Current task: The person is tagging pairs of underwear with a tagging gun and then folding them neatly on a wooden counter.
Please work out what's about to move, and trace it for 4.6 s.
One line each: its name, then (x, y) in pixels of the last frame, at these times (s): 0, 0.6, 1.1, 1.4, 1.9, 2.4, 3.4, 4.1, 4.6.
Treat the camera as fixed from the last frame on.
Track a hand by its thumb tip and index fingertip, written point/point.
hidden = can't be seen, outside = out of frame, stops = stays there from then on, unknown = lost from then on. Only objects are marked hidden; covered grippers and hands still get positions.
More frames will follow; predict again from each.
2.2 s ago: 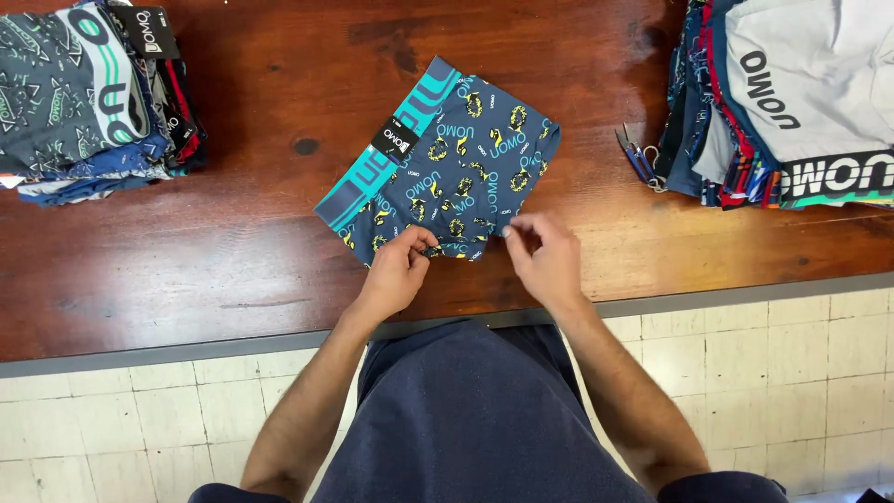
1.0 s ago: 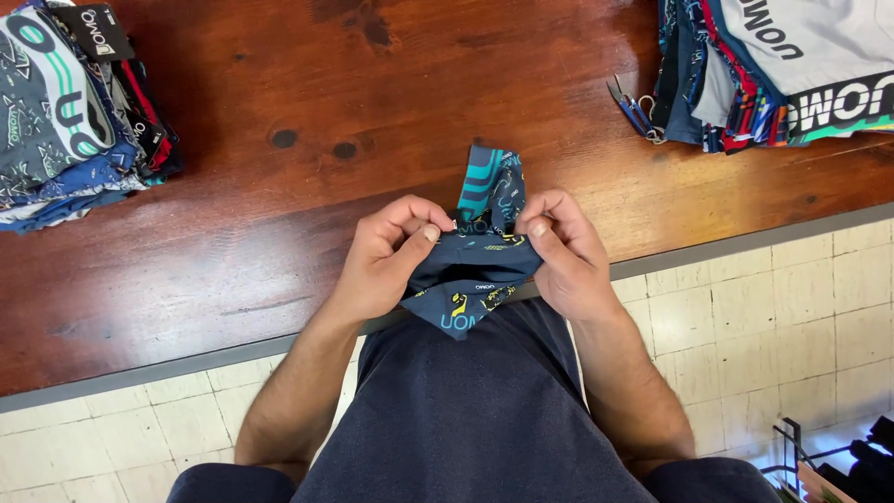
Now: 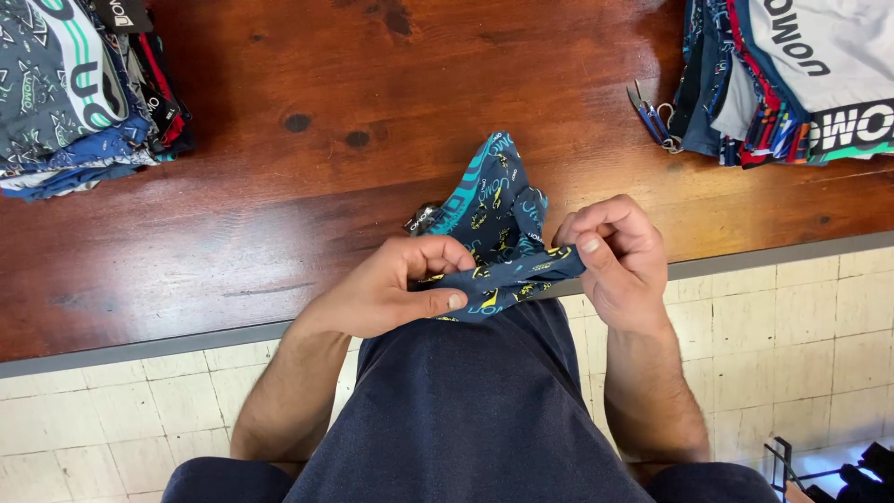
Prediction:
blue patterned boxer briefs with teal waistband: (492, 245) (465, 257) (442, 228) (434, 210) (434, 214) (438, 215) (441, 221) stops
small blue thread snips: (650, 116) (639, 99) (600, 155) (557, 237) (567, 235) (538, 251) hidden hidden (546, 241)
left hand: (468, 298)/(475, 280) (462, 304)/(466, 313) (464, 277)/(473, 273) (467, 256)/(486, 252) (462, 256)/(477, 251) (467, 264)/(485, 262) (463, 265)/(476, 262) (461, 265)/(479, 262) (475, 288)/(479, 278)
right hand: (582, 234)/(579, 230) (608, 150)/(627, 111) (603, 166)/(609, 154) (523, 283)/(521, 228) (532, 241)/(533, 233) (506, 253)/(502, 250) (496, 276)/(475, 246) (496, 273)/(483, 253) (515, 274)/(517, 220)

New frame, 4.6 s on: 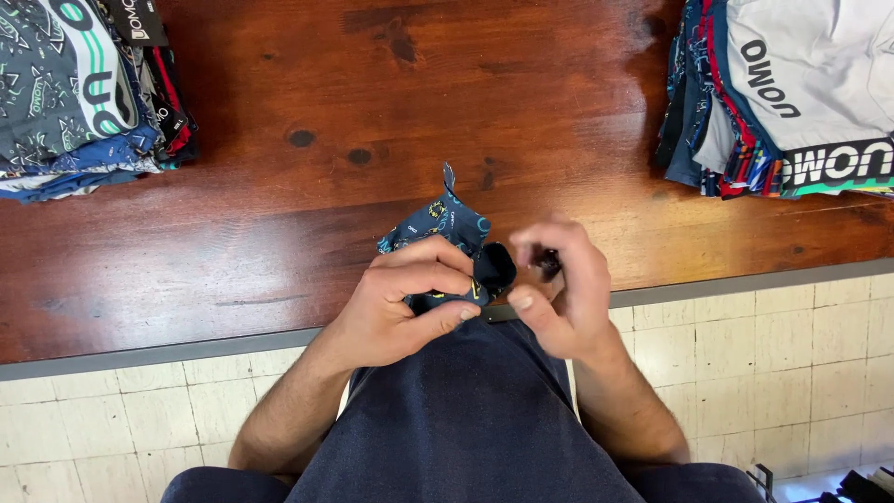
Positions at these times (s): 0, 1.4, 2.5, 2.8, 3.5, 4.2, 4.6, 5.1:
blue patterned boxer briefs with teal waistband: (447, 240) (447, 255) (439, 187) (430, 200) (464, 233) (474, 229) (469, 226) (470, 234)
small blue thread snips: (546, 260) (451, 360) (574, 210) (602, 225) (602, 225) (602, 225) hidden hidden
left hand: (475, 303)/(479, 294) (429, 307)/(411, 320) (401, 207)/(414, 221) (409, 213)/(417, 216) (424, 211)/(441, 213) (439, 279)/(435, 183) (422, 305)/(412, 189) (422, 304)/(411, 181)
right hand: (514, 291)/(516, 240) (425, 349)/(434, 349) (566, 220)/(580, 203) (501, 257)/(498, 239) (535, 226)/(521, 215) (511, 291)/(529, 183) (526, 301)/(548, 180) (530, 313)/(552, 181)

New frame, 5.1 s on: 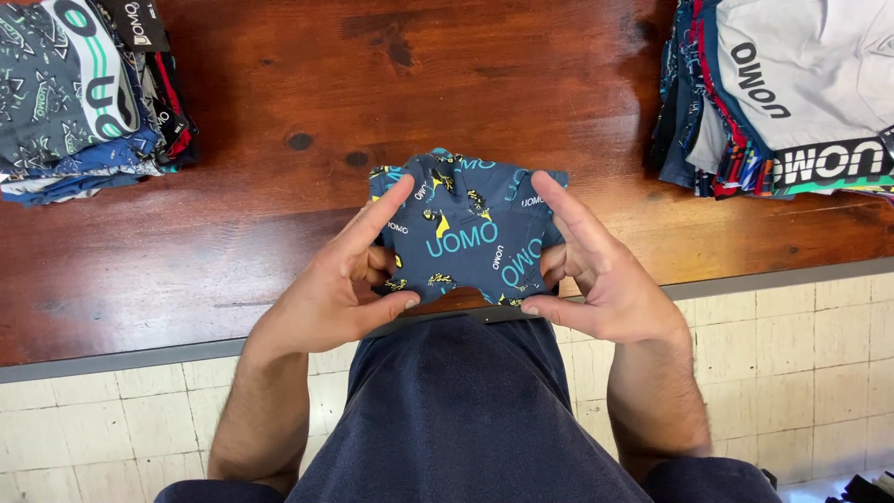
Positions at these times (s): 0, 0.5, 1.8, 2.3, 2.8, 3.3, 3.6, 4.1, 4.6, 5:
blue patterned boxer briefs with teal waistband: (465, 231) (474, 255) (474, 248) (519, 318) (475, 277) (487, 284) (442, 225) (625, 278) (594, 252) (604, 235)
small blue thread snips: hidden hidden hidden hidden hidden hidden (576, 243) (691, 251) (654, 288) (648, 271)
left hand: (417, 301)/(406, 179) (490, 282)/(505, 163) (483, 298)/(483, 298) (527, 289)/(519, 296) (524, 289)/(521, 278) (460, 264)/(452, 267) (493, 252)/(496, 266) (599, 272)/(597, 285) (618, 287)/(609, 301) (613, 269)/(605, 287)
right hand: (525, 310)/(545, 179) (508, 285)/(454, 209) (489, 289)/(479, 263) (529, 272)/(525, 270) (531, 268)/(529, 251) (547, 198)/(561, 183) (591, 250)/(588, 232) (674, 261)/(697, 208) (632, 286)/(650, 276) (629, 257)/(642, 255)

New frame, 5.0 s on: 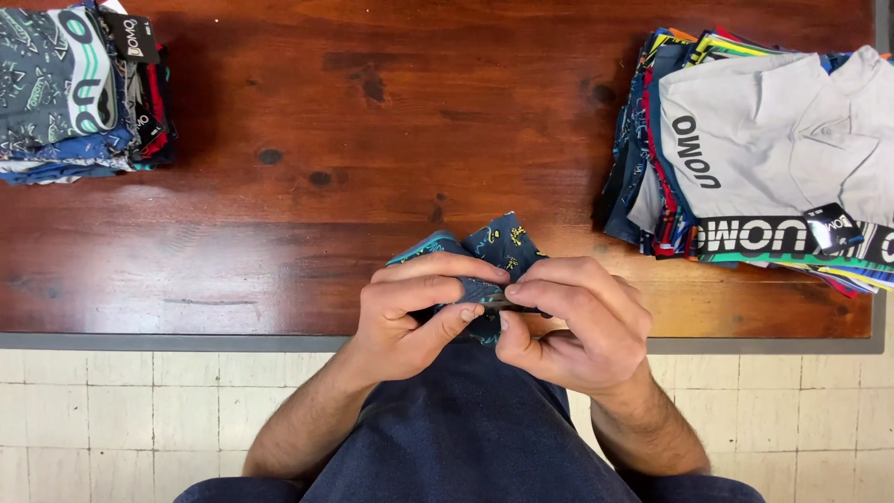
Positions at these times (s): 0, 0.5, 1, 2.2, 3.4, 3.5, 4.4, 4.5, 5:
blue patterned boxer briefs with teal waistband: (482, 268) (465, 256) (466, 266) (476, 269) (473, 233) (466, 234) (453, 232) (438, 235) (438, 264)
small blue thread snips: (514, 306) (500, 295) (487, 299) (530, 314) (549, 254) (545, 254) (565, 255) (568, 261) (558, 295)
left hand: (483, 301)/(481, 317) (477, 309)/(473, 314) (478, 304)/(474, 316) (454, 290)/(472, 300) (420, 246)/(418, 259) (429, 231)/(420, 250) (382, 230)/(393, 237) (381, 228)/(398, 230) (353, 231)/(376, 234)
right hand: (497, 290)/(507, 290) (489, 277)/(496, 282) (487, 279)/(488, 288) (486, 284)/(491, 289) (503, 268)/(524, 259) (509, 258)/(529, 262) (506, 240)/(524, 213) (505, 244)/(526, 210) (484, 311)/(525, 207)

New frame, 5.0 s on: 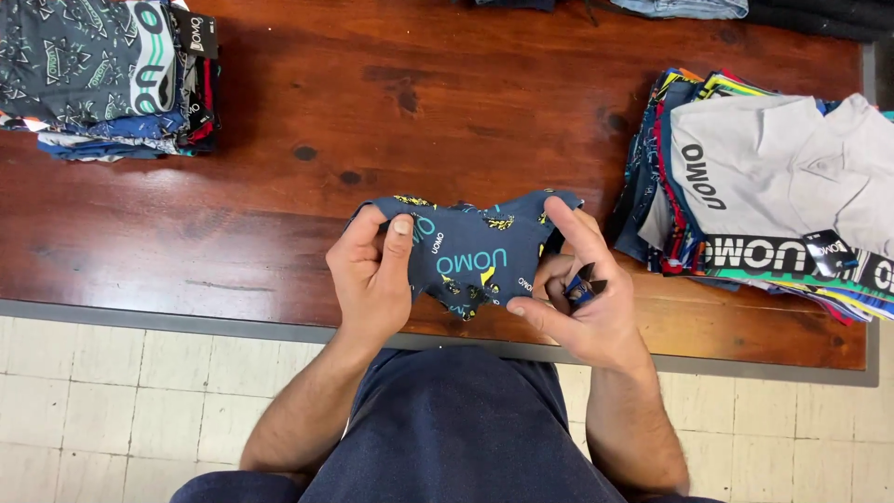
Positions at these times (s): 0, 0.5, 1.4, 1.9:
blue patterned boxer briefs with teal waistband: (472, 251) (454, 256) stops
small blue thread snips: (583, 288) (582, 281) (591, 274) (591, 271)
left hand: (398, 213)/(419, 218) (363, 222)/(385, 216) (366, 225)/(382, 214) (375, 217)/(396, 220)
right hand: (509, 301)/(555, 205) (512, 302)/(552, 197) (520, 297)/(565, 193) (522, 294)/(561, 187)

